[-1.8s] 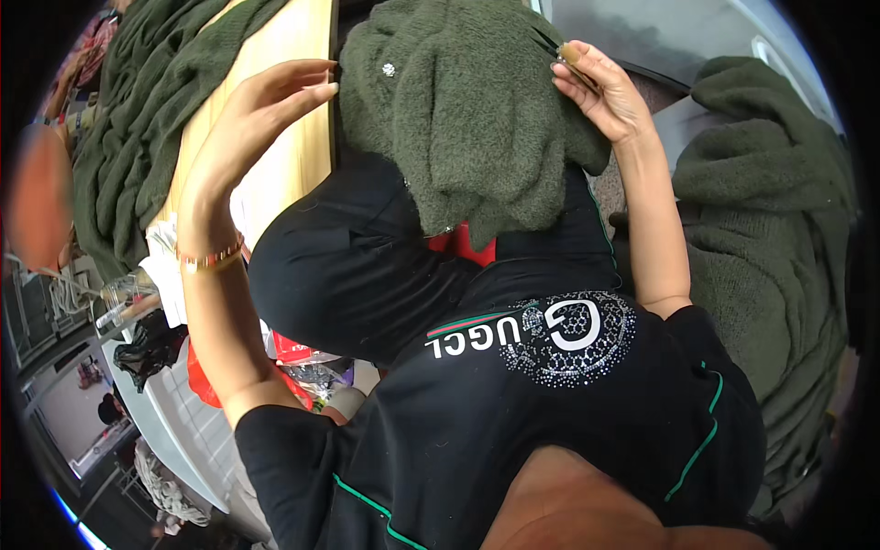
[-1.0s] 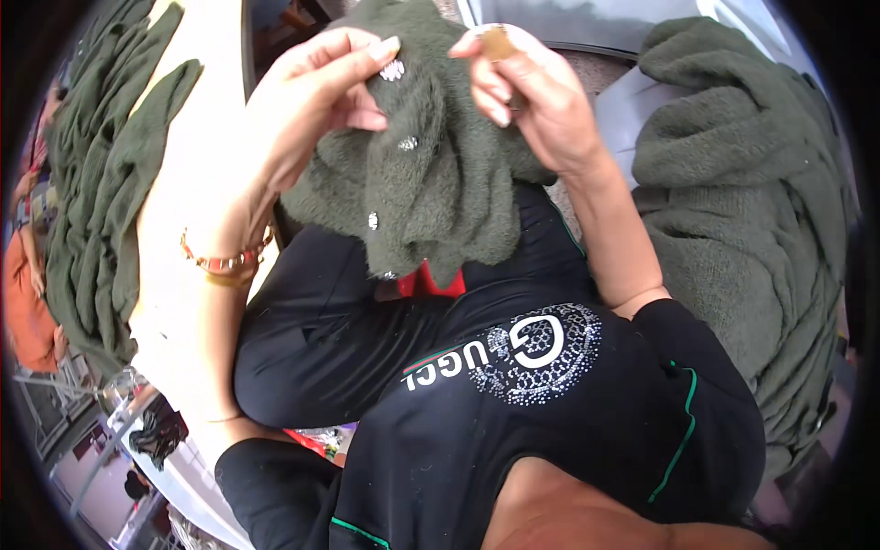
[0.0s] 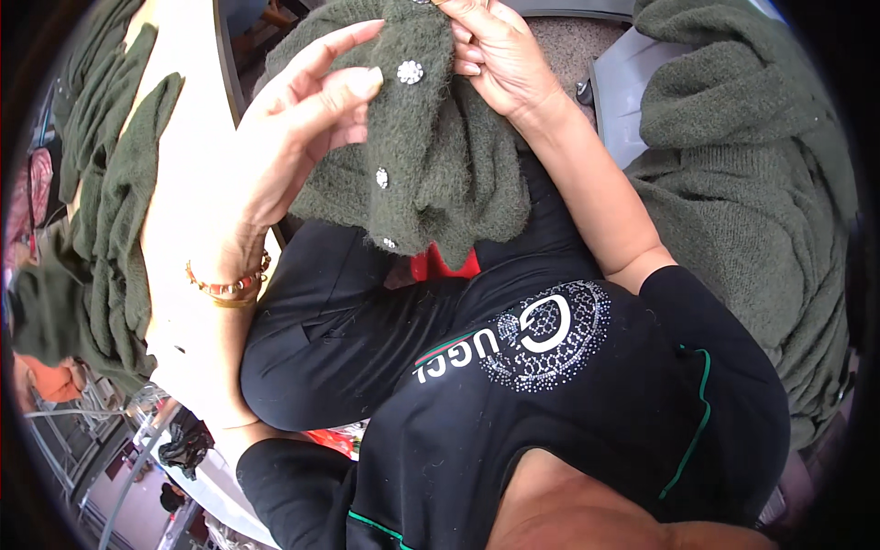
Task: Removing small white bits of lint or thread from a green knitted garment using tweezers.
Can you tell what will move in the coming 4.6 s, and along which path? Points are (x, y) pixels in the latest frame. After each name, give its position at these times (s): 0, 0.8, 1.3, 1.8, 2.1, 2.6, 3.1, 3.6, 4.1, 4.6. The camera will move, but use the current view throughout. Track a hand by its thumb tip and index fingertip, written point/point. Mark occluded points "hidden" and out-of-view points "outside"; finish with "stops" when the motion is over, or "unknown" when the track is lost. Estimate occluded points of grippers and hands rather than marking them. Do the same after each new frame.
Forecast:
green knitted cardigan with jeweled buttons: (413, 144) (422, 126) (433, 147) (438, 149) (436, 159) (447, 170) (448, 164) (452, 162) (442, 161) (438, 169)
black metal thread snips: hidden hidden hidden hidden hidden (537, 98) (547, 89) (512, 73) (555, 81) (533, 156)
left hand: (372, 77)/(381, 36) (392, 75)/(401, 57) (426, 159)/(432, 107) (427, 111)/(440, 80) (457, 140)/(483, 98) (478, 143)/(488, 105) (478, 133)/(489, 99) (466, 121)/(488, 105) (440, 91)/(442, 94) (444, 82)/(456, 80)
right hand: outside outside/(466, 16) outside outside outside (522, 114)/(516, 126) (516, 115)/(531, 128) (502, 90)/(481, 102) (555, 109)/(518, 77) (519, 186)/(507, 133)

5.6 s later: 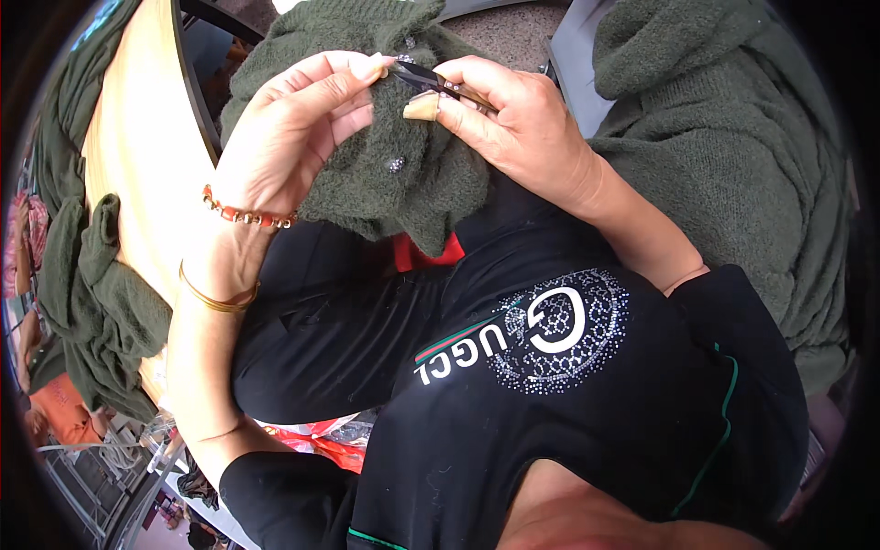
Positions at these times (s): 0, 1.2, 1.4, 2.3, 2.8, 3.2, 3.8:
green knitted cardigan with jeweled buttons: (378, 137) (371, 166) (371, 165) (350, 165) (354, 169) (355, 171) (360, 100)
black metal thread snips: (440, 84) hidden hidden (409, 76) (411, 102) (411, 109) (438, 15)
left hand: (355, 66)/(374, 64) (355, 155)/(349, 137) (354, 148)/(349, 139) (321, 107)/(327, 117) (329, 109)/(332, 121) (335, 110)/(334, 125) (403, 156)/(386, 130)
right hand: (441, 107)/(432, 85) (407, 70)/(403, 80) (409, 77)/(402, 77) (409, 95)/(382, 70) (418, 122)/(384, 96) (414, 128)/(380, 105) (424, 34)/(420, 8)

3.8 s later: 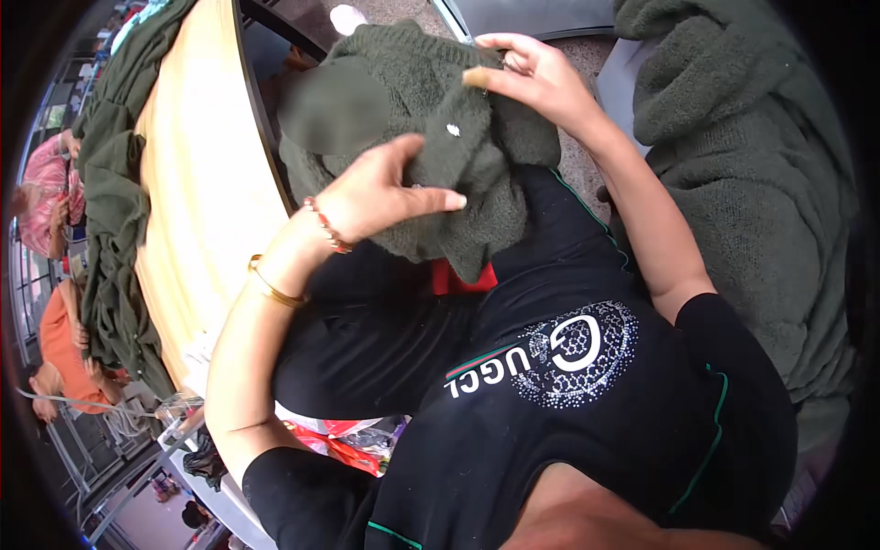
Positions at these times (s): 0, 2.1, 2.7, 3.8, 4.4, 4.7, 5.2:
green knitted cardigan with jeweled buttons: (419, 131) (420, 212) (401, 194) (433, 149) (432, 160) (437, 159) (432, 170)
black metal thread snips: (495, 56) (507, 121) (469, 153) hidden (516, 96) (502, 109) (501, 142)
left hand: (454, 189)/(441, 161) (430, 191)/(437, 163) (391, 172)/(396, 149) (411, 176)/(417, 139) (440, 187)/(414, 177) (433, 185)/(420, 176) (421, 180)/(415, 174)
right hand: (481, 74)/(480, 47) (486, 137)/(479, 136) (471, 171)/(476, 163) (561, 27)/(564, 48) (494, 106)/(492, 100) (484, 122)/(477, 114) (486, 154)/(475, 145)

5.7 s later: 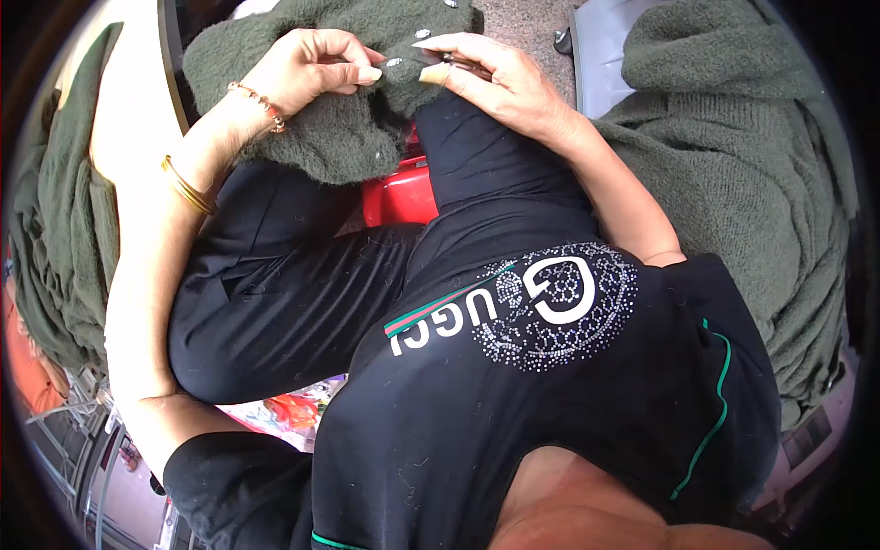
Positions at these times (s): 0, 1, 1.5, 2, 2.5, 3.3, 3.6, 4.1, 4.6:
green knitted cardigan with jeweled buttons: (344, 103) (346, 110) (340, 104) (305, 78) (310, 80) (323, 86) (319, 83) (317, 82) (326, 75)
black metal thread snips: (443, 59) (462, 70) (432, 36) outside outside outside outside outside outside
left hand: (366, 77)/(370, 79) (360, 82)/(374, 71) (358, 73)/(382, 53) (334, 7)/outside (338, 25)/outside (344, 16)/outside outside outside outside
right hand: (440, 76)/(427, 47) (439, 82)/(436, 69) (405, 57)/(432, 68) outside outside outside outside outside outside

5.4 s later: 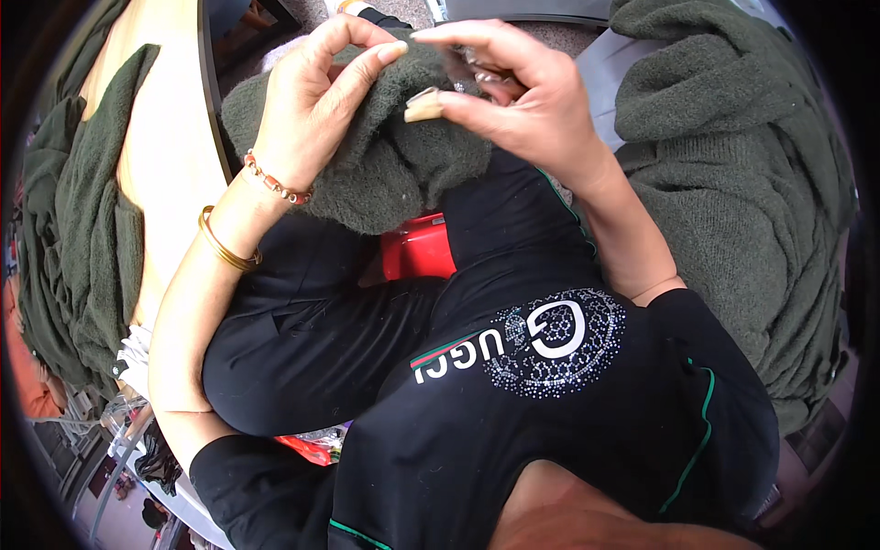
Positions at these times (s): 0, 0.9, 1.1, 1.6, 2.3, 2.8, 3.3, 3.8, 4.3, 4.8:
black metal thread snips: (474, 74) (474, 53) (457, 54) (437, 54) (434, 65) (433, 77) (436, 78) (441, 85) (458, 83) (450, 84)
left hand: (378, 54)/(384, 48) (377, 48)/(389, 38) (391, 43)/(388, 47) (389, 44)/(382, 47) (388, 53)/(386, 51) (394, 63)/(397, 65) (397, 63)/(399, 61) (403, 69)/(404, 71) stops
right hand: (442, 95)/(428, 39) (471, 75)/(446, 41) (468, 66)/(441, 45) (461, 59)/(435, 45) (451, 75)/(421, 48) (460, 93)/(426, 54) (461, 92)/(425, 54) (466, 95)/(427, 65) (465, 95)/(450, 55) (469, 94)/(445, 62)

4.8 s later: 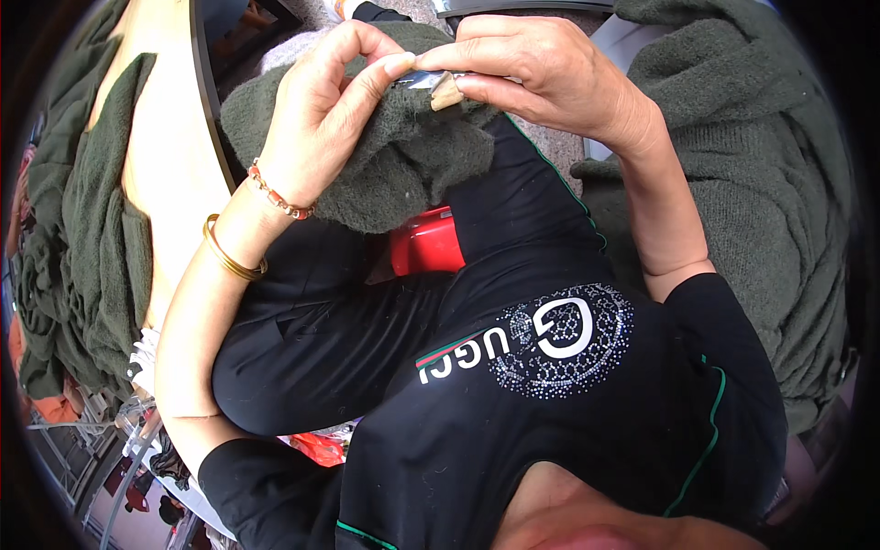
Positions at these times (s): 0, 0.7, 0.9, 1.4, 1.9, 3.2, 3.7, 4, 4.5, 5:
green knitted cardigan with jeweled buttons: (385, 140) (386, 141) (387, 140) (400, 150) (380, 169) (391, 141) (379, 164) (381, 161) (386, 153) (375, 150)
black metal thread snips: (443, 78) (446, 79) (450, 82) (505, 83) (455, 142) (504, 70) (497, 79) (503, 76) (509, 73) (487, 89)
left hand: (399, 63)/(393, 64) (401, 63)/(400, 65) (399, 67)/(397, 68) (382, 147)/(392, 120) (376, 158)/(394, 132) (390, 86)/(401, 73) (441, 115)/(429, 130) (423, 112)/(421, 117) (396, 98)/(406, 105) (392, 95)/(411, 92)
right hand: (463, 88)/(435, 56) (463, 89)/(431, 58) (467, 96)/(436, 67) (515, 98)/(493, 74) (444, 163)/(443, 167) (492, 80)/(508, 105) (477, 98)/(494, 117) (486, 91)/(501, 112) (489, 90)/(480, 89) (491, 107)/(477, 64)

